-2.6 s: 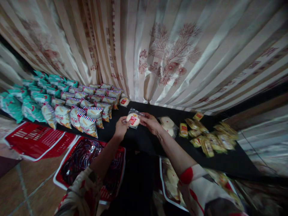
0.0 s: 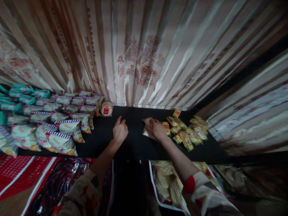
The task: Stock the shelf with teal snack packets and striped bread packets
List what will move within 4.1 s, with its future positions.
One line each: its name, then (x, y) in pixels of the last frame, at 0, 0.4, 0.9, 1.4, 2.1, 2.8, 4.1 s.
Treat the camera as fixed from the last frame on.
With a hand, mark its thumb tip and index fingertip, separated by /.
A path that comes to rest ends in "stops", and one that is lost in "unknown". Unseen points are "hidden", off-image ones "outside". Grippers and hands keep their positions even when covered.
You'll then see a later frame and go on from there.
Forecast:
round white cake packet with red label: (149, 128) (151, 129) (133, 134) (134, 142) (110, 123) (105, 114) (106, 115)
round white cake packet with red label: (151, 129) (151, 129) (151, 129) (151, 129) (151, 129) (151, 129) (138, 151)
left hand: (124, 125)/(126, 121) (135, 133)/(137, 126) (129, 136)/(126, 131) (130, 143)/(131, 130) unknown
right hand: (147, 127)/(149, 122) (147, 124)/(147, 121) (139, 132)/(134, 133) (136, 134)/(135, 139) (115, 124)/(115, 121) (111, 112)/(111, 109) (141, 159)/(137, 156)

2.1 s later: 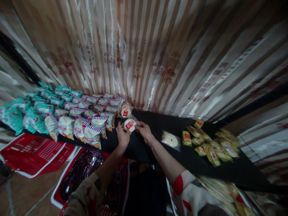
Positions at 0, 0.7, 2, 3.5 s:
round white cake packet with red label: (130, 125) (125, 116) stops
round white cake packet with red label: (171, 140) (171, 140) (155, 152) (125, 123)
right hand: (135, 126)/(135, 124) (130, 114)/(130, 112) (161, 163)/(157, 160) (127, 122)/(128, 121)

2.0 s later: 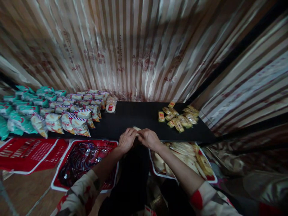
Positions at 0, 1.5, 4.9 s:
round white cake packet with red label: (137, 130) (111, 112) (110, 112)
red basket of pale snack packets: (181, 161) (181, 161) (162, 168)
left hand: (135, 136)/(138, 132) (110, 117)/(111, 111) (153, 193)/(151, 193)
right hand: (139, 135)/(137, 135) (113, 111)/(114, 111) (180, 162)/(180, 155)

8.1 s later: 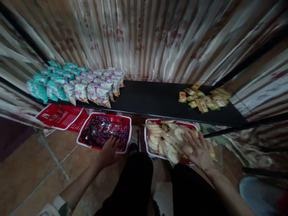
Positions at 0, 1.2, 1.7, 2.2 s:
red basket of dark purple packets: (105, 132) (119, 133) (116, 134) (114, 133)
left hand: (121, 151)/(122, 140) (91, 143)/(96, 136) (92, 150)/(103, 142) (91, 147)/(103, 143)

